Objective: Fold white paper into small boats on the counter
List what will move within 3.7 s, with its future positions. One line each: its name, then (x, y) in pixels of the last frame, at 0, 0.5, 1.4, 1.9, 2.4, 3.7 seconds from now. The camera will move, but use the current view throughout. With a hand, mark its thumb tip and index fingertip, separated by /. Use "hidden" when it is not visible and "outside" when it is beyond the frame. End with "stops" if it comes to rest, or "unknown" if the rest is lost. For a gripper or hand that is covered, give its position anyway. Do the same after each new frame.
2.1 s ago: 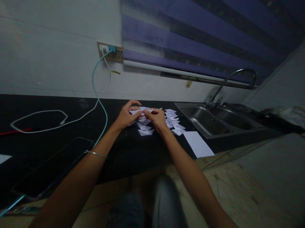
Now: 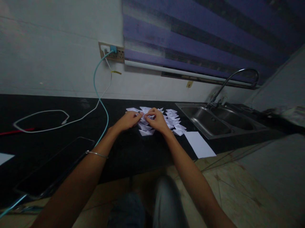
white paper boat: (143, 117) (144, 119) (123, 131) (126, 128) stops
left hand: (144, 114)/(139, 123) (145, 116)/(140, 125) (124, 99)/(125, 111) (128, 103)/(128, 113) (128, 103)/(128, 114) (131, 108)/(128, 116)
right hand: (144, 117)/(144, 117) (144, 120)/(144, 121) (128, 129)/(125, 129) (129, 124)/(126, 120) (136, 123)/(134, 121) (200, 151)/(198, 146)

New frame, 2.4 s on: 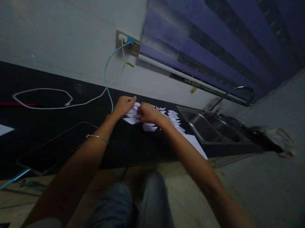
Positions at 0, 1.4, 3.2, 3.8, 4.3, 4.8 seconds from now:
white paper sheet: (196, 145) (192, 145) (142, 107) (145, 108) stops
left hand: (136, 97)/(133, 107) (137, 103)/(133, 109) (126, 84)/(138, 99) (148, 105)/(146, 107) (142, 98)/(141, 103) (146, 104)/(143, 107)
right hand: (140, 118)/(138, 116) (194, 153)/(192, 149) (150, 106)/(146, 108) (150, 103)/(147, 101) (148, 103)/(148, 109) (149, 102)/(147, 108)

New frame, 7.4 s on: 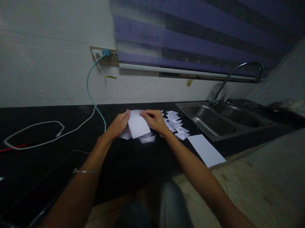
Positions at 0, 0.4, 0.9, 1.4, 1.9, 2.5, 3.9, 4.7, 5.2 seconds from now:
white paper sheet: (138, 124) (140, 118) (135, 117) (139, 120) (137, 117) (138, 116) (142, 123) (141, 123) (141, 119)
left hand: (132, 110)/(132, 125) (135, 119)/(135, 117) (127, 114)/(130, 112) (140, 120)/(138, 124) (138, 116)/(136, 124) (139, 119)/(136, 125) (139, 120)/(137, 124) (137, 116)/(136, 123) (139, 117)/(133, 131)
right hand: (140, 114)/(140, 119) (144, 110)/(144, 115) (143, 114)/(140, 110) (145, 113)/(140, 113) (139, 117)/(138, 116) (140, 117)/(140, 116) (140, 118)/(140, 118) (139, 118)/(139, 118) (143, 113)/(142, 113)

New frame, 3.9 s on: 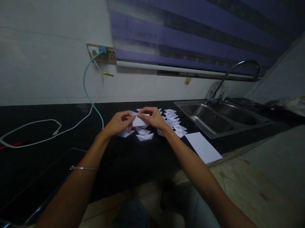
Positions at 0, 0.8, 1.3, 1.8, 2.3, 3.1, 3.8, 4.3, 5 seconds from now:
white paper sheet: (139, 120) (138, 121) (139, 117) (133, 110) (131, 115) (132, 117) (133, 115) (135, 114) (136, 109)
left hand: (136, 117)/(134, 122) (134, 113)/(133, 121) (137, 115)/(130, 129) (134, 112)/(132, 113) (136, 116)/(132, 111) (131, 104)/(136, 113) (132, 108)/(136, 112) (137, 109)/(138, 112) (133, 113)/(128, 108)
right hand: (137, 116)/(138, 116) (136, 116)/(136, 115) (141, 111)/(140, 111) (140, 109)/(138, 110) (138, 112)/(134, 104) (136, 115)/(135, 113) (133, 114)/(135, 112) (139, 116)/(136, 109) (136, 113)/(135, 115)

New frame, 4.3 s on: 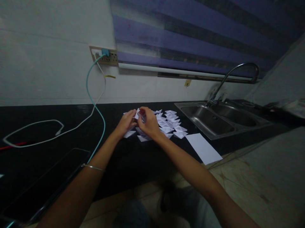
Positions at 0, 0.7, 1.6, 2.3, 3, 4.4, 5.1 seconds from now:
left hand: (139, 110)/(139, 113) (134, 114)/(130, 109) (130, 110)/(130, 109) (135, 110)/(132, 116) (139, 112)/(140, 114) (137, 111)/(135, 116) (136, 110)/(132, 118)
right hand: (140, 117)/(138, 110) (137, 114)/(137, 115) (139, 116)/(136, 117) (135, 119)/(136, 120) (143, 110)/(142, 114) (141, 110)/(142, 113) (136, 112)/(141, 110)

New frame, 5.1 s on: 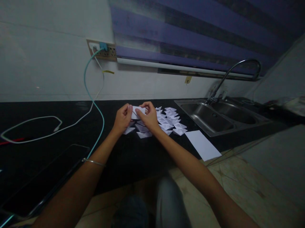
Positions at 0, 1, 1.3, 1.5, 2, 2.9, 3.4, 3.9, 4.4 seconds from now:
white paper sheet: (137, 112) (138, 110) (137, 108) (138, 108) (136, 104) (133, 108) (132, 106) (138, 116) (137, 114)
left hand: (135, 106)/(132, 114) (133, 107)/(134, 108) (132, 105)/(131, 107) (132, 105)/(131, 108) (132, 105)/(130, 106) (130, 103)/(125, 103) (132, 107)/(131, 110) (136, 111)/(135, 116) (136, 110)/(136, 112)
right hand: (135, 109)/(141, 107) (137, 112)/(139, 109) (137, 112)/(138, 111) (137, 110)/(139, 110) (139, 106)/(142, 103) (134, 111)/(135, 110) (137, 113)/(135, 110) (139, 109)/(138, 104) (139, 112)/(136, 112)

